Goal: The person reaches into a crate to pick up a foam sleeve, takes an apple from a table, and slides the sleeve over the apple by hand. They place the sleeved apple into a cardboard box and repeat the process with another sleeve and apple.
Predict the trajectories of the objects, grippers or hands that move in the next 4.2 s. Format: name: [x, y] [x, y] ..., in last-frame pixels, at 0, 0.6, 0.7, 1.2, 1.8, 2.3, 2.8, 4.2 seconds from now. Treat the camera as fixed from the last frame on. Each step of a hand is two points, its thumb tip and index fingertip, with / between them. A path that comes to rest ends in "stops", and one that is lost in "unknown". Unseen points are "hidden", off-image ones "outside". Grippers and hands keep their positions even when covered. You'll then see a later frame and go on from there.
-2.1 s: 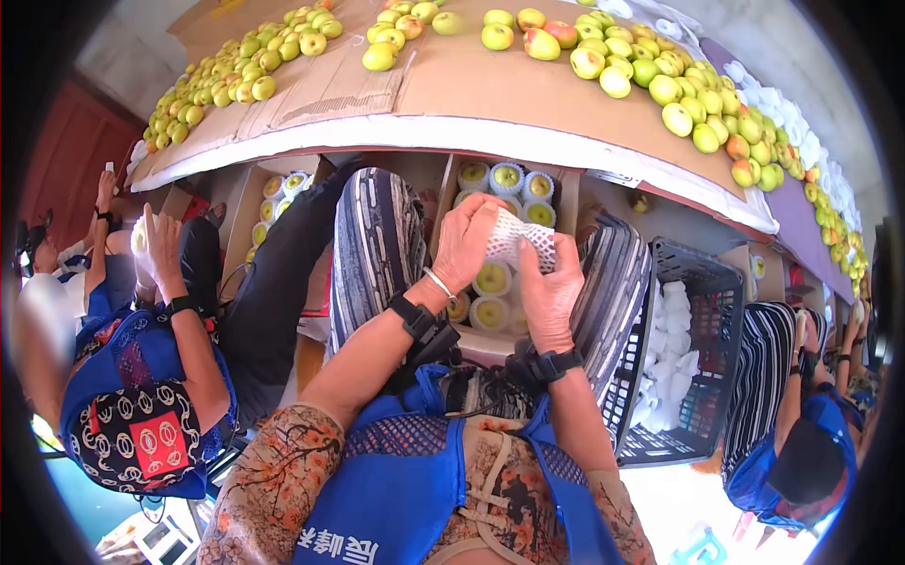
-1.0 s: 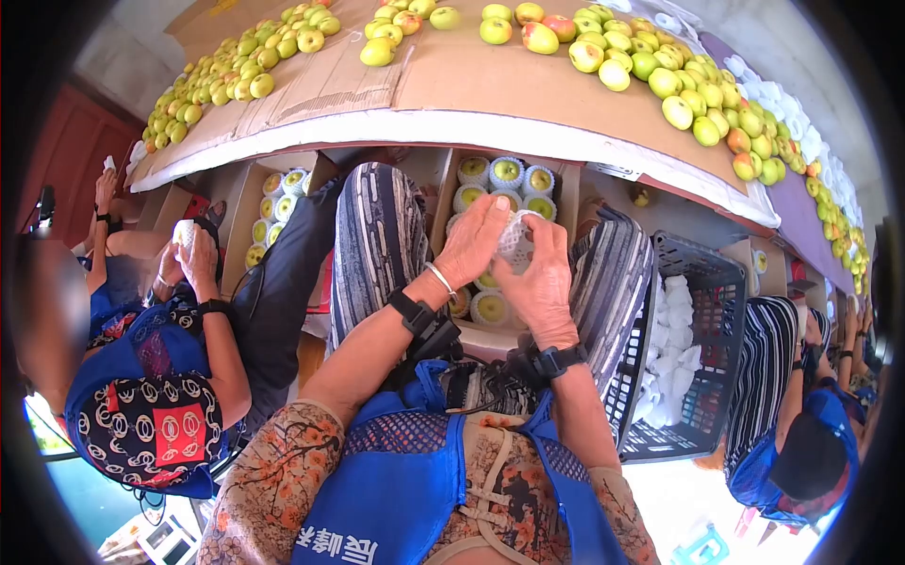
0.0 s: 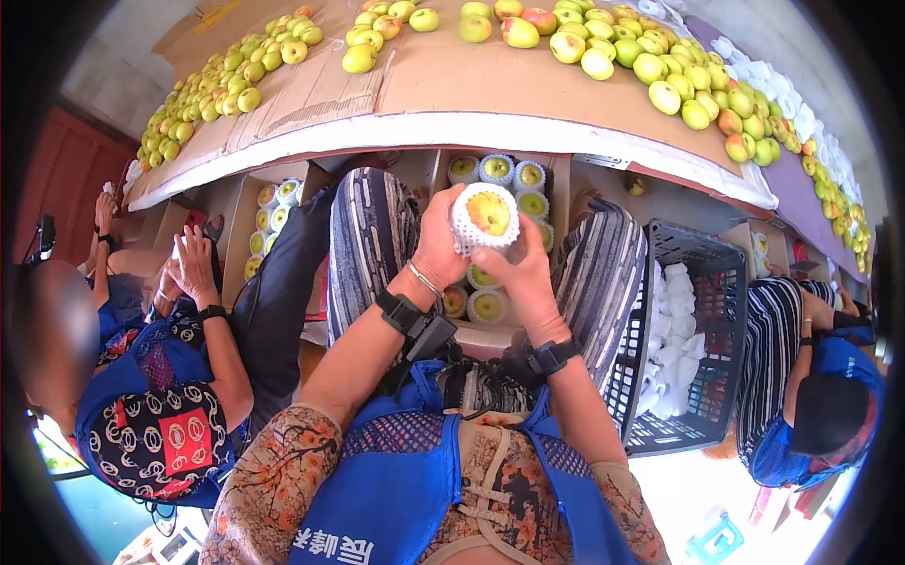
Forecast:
yellow-green apple with red blush: [486, 216] [507, 227] [507, 226] [493, 228] [499, 248] [502, 248] [499, 263] hidden
white foam net sleeve: [484, 220] [504, 231] [505, 231] [494, 233] [499, 254] [501, 253] [492, 269] [527, 297]
left hand: [456, 189]/[479, 188] [474, 198]/[498, 197] [482, 194]/[504, 196] [488, 202]/[499, 207] [500, 220]/[508, 230] [512, 240]/[512, 227] [504, 269]/[488, 221] [467, 212]/[470, 193]
right hand: [480, 248]/[503, 215] [519, 238]/[513, 228] [518, 236]/[517, 229] [496, 261]/[546, 211] [482, 273]/[516, 217] [477, 277]/[513, 221] [494, 296]/[492, 236] [528, 307]/[542, 278]

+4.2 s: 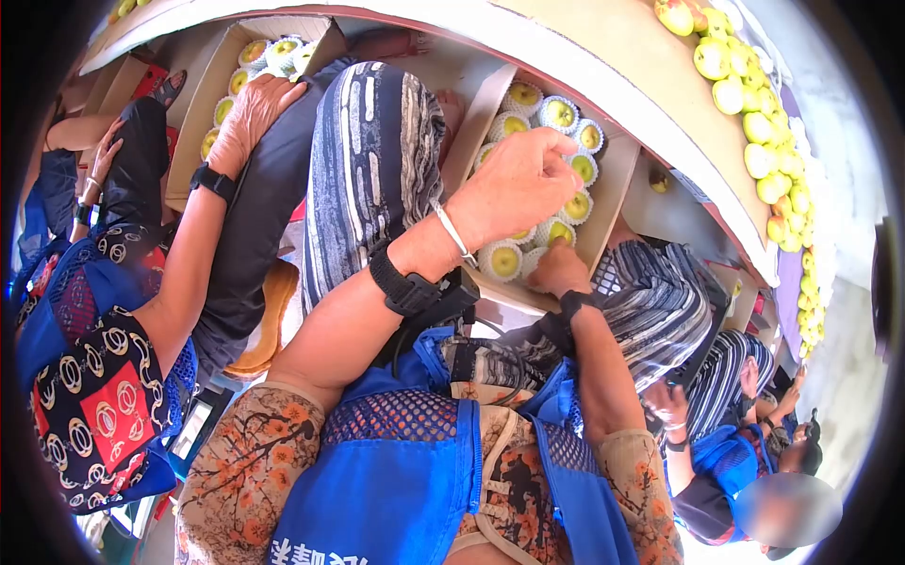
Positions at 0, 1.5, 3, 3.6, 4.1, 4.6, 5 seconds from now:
left hand: [568, 182]/[567, 153] [572, 189]/[576, 169] unknown
right hand: [535, 277]/[556, 250] [540, 272]/[538, 263] [681, 321]/[687, 312] [675, 317]/[681, 309] stops

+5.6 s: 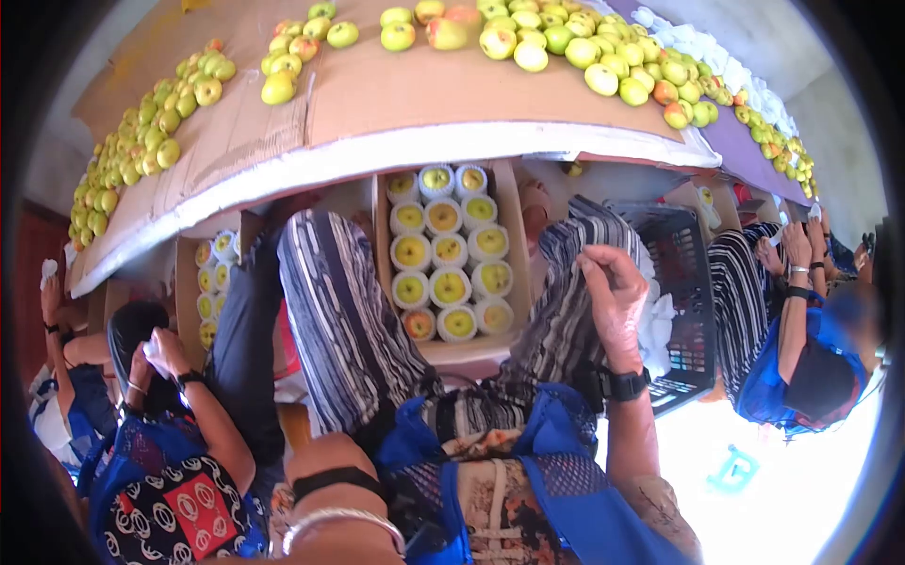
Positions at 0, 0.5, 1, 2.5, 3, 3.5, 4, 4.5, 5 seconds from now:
right hand: [588, 263]/[588, 253] [583, 260]/[585, 249] [590, 264]/[593, 252] [568, 180]/[569, 164] [531, 44]/[553, 63] [522, 68]/[544, 64] [552, 86]/[573, 85] [658, 275]/[653, 279] [638, 343]/[639, 346]

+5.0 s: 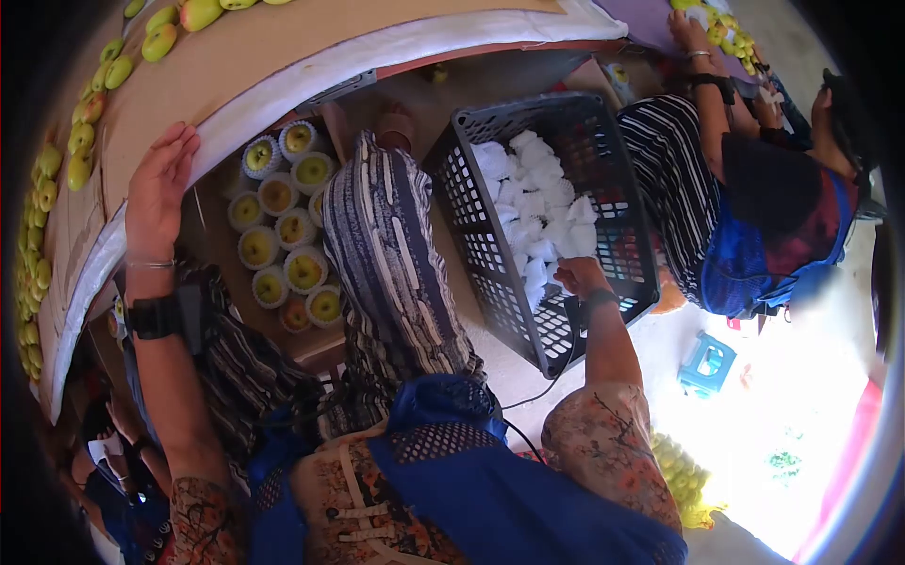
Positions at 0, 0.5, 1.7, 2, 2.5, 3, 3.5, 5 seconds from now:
white foam net sleeve: hidden [538, 285] [348, 106] [290, 127] [283, 138] [281, 137] [285, 137] [271, 171]
left hand: [172, 145]/[182, 127] [175, 145]/[181, 128] [274, 161]/[270, 119] [257, 158]/[246, 134] [261, 160]/[248, 142] [243, 166]/[229, 152] [246, 182]/[235, 173] [259, 191]/[244, 136]
right hand: [557, 260]/[560, 262] [540, 274]/[542, 279] [390, 121]/[392, 103] [331, 145]/[338, 124] [312, 164]/[319, 143] [310, 162]/[318, 145] [303, 177]/[290, 127] [309, 143]/[312, 130]

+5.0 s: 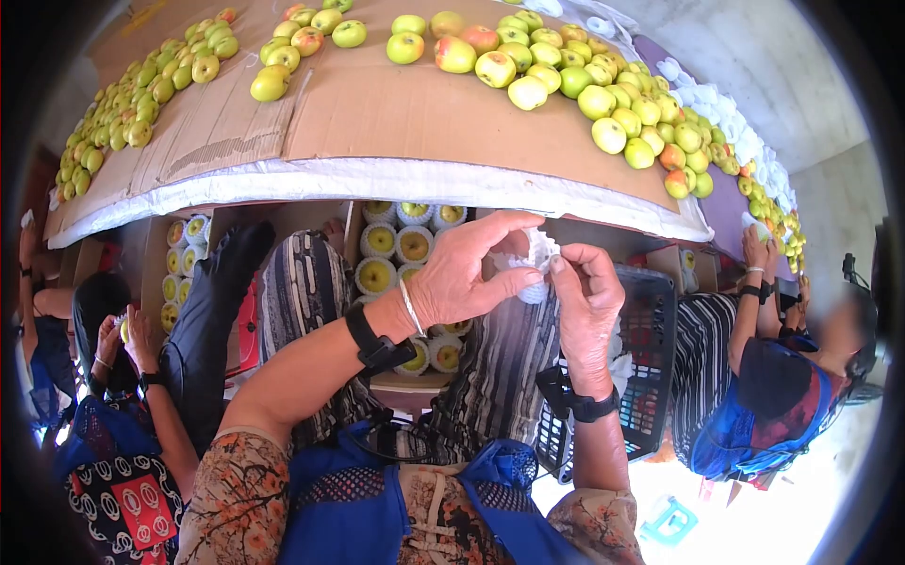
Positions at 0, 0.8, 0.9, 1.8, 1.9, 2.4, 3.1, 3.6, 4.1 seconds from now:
white foam net sleeve: [530, 263] [522, 265] [524, 267] [504, 235] [507, 235] [500, 250] [496, 260] [508, 254] [480, 247]
left hand: [530, 274]/[536, 233] [512, 242]/[512, 229] [514, 247]/[510, 237] [483, 204]/[474, 204] [486, 209]/[480, 206] [500, 216]/[492, 212] [490, 222]/[492, 209] [496, 227]/[513, 220] [477, 196]/[502, 210]
right hand: [556, 260]/[560, 254] [559, 265]/[559, 257] [558, 264]/[558, 249] [585, 263]/[593, 255] [557, 278]/[564, 268] [516, 273]/[519, 269] [488, 300]/[491, 265] [482, 288]/[496, 274] [464, 286]/[463, 286]

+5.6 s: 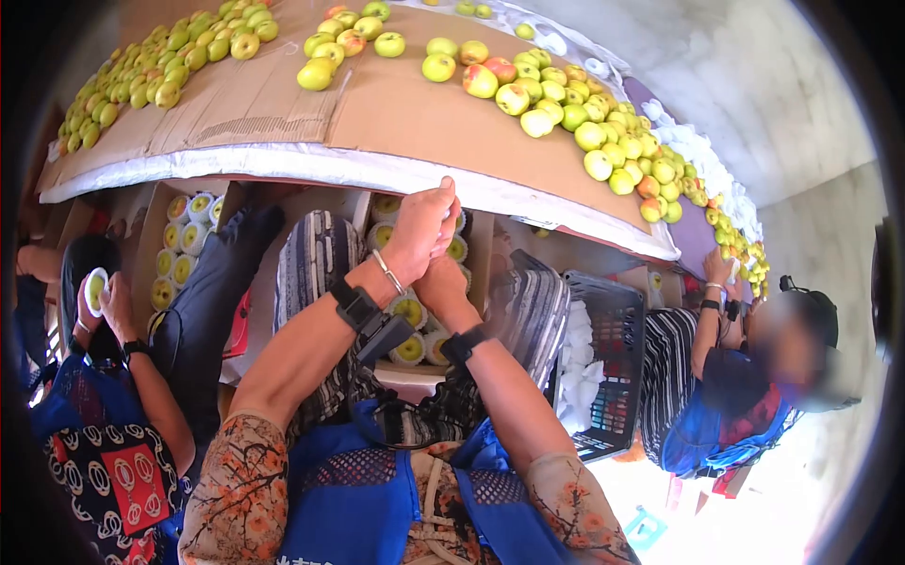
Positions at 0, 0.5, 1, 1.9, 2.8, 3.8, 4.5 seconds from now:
white foam net sleeve: [443, 226] [414, 186] [428, 176] [499, 155] [510, 167] [503, 162] [518, 166]
left hand: [449, 179]/[451, 215] [409, 135]/[423, 176] [409, 107]/[425, 140] [504, 154]/[500, 150] [507, 153]/[502, 152] [493, 135]/[492, 126] [466, 127]/[461, 112]
right hand: [411, 267]/[420, 253] [387, 223]/[389, 211] [430, 187]/[433, 174] [518, 178]/[515, 178] [522, 158]/[517, 161] [512, 178]/[503, 169] [525, 177]/[521, 167]

